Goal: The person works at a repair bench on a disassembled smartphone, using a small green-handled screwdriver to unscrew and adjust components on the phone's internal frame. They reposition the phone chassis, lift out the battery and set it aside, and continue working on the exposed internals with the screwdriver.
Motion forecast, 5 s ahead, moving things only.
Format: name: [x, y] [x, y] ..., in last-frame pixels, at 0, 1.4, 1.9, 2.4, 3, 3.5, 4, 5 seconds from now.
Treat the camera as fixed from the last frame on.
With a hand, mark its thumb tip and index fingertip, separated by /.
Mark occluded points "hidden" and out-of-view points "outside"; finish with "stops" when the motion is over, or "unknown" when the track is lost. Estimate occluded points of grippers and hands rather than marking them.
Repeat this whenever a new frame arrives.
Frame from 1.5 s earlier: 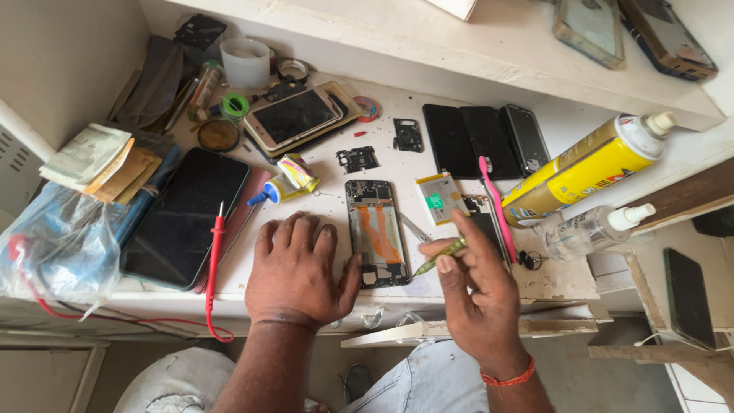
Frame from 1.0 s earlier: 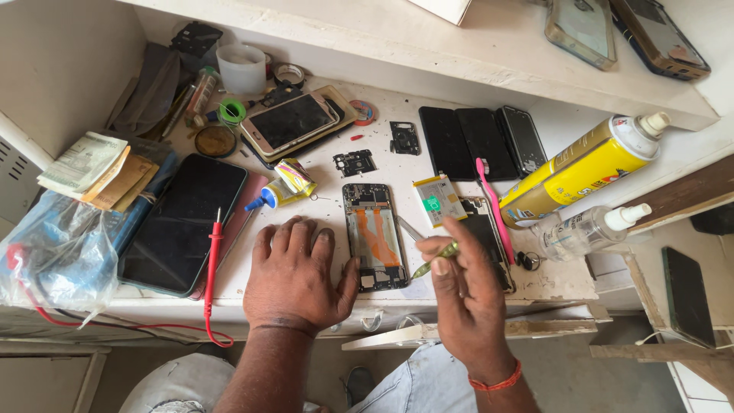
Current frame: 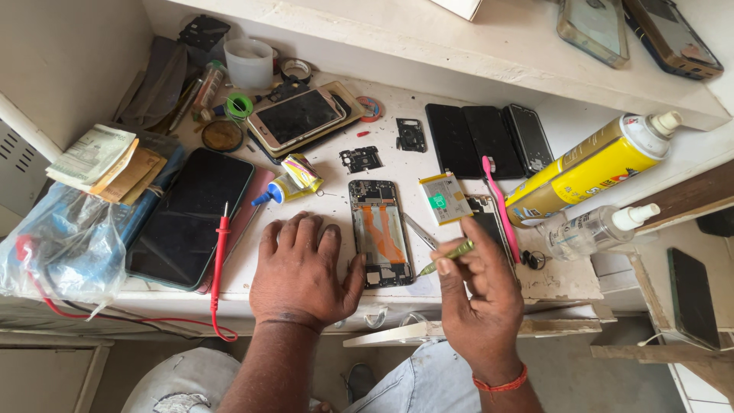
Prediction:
small green screwdriver: [447, 256] [451, 256] [450, 257] [452, 256] [455, 257] [459, 236] [467, 246] [439, 258]
right hand: [442, 263]/[468, 219] [443, 265]/[474, 223] [444, 266]/[474, 221] [445, 265]/[478, 219] [445, 265]/[484, 219] [450, 242]/[487, 214] [459, 250]/[501, 223] [431, 264]/[455, 227]

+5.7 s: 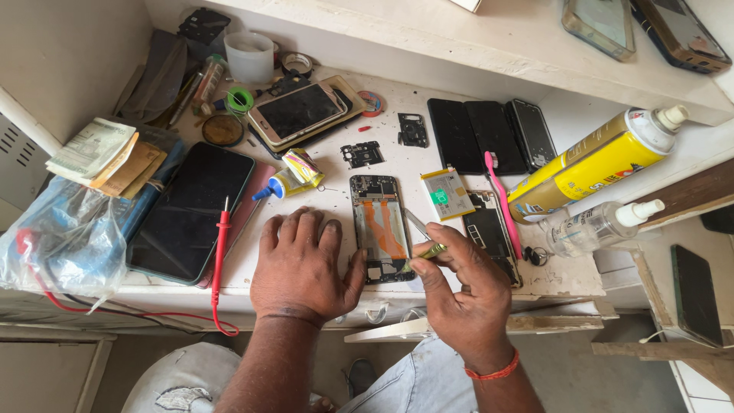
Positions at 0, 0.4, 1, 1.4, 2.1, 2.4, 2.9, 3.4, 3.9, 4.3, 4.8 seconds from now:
right hand: [417, 262]/[432, 225] [416, 266]/[438, 225] [424, 263]/[444, 224] [432, 260]/[451, 218] [429, 262]/[454, 215] [434, 261]/[456, 218] [433, 262]/[457, 218] [436, 262]/[460, 218] [429, 261]/[457, 216] [436, 263]/[461, 217] [436, 261]/[461, 216]

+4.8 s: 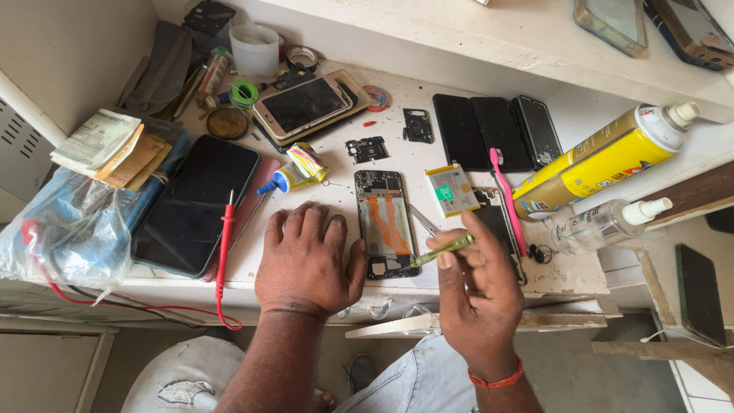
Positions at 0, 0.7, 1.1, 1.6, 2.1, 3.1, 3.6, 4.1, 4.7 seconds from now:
right hand: [440, 257]/[466, 213] [433, 257]/[460, 210] [433, 254]/[454, 210] [433, 256]/[455, 213] [432, 258]/[461, 211] [432, 255]/[468, 205] [443, 256]/[480, 208] stops

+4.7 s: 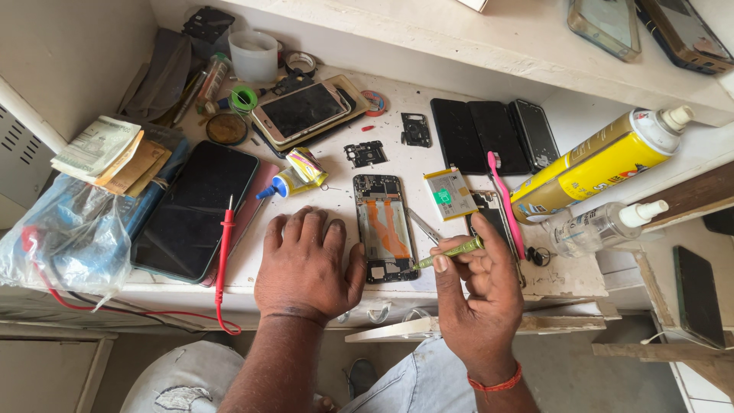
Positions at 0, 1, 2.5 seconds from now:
small green screwdriver: [448, 254] [429, 257] [398, 264]
right hand: [439, 261]/[478, 215] [421, 266]/[454, 218] [382, 270]/[401, 232]

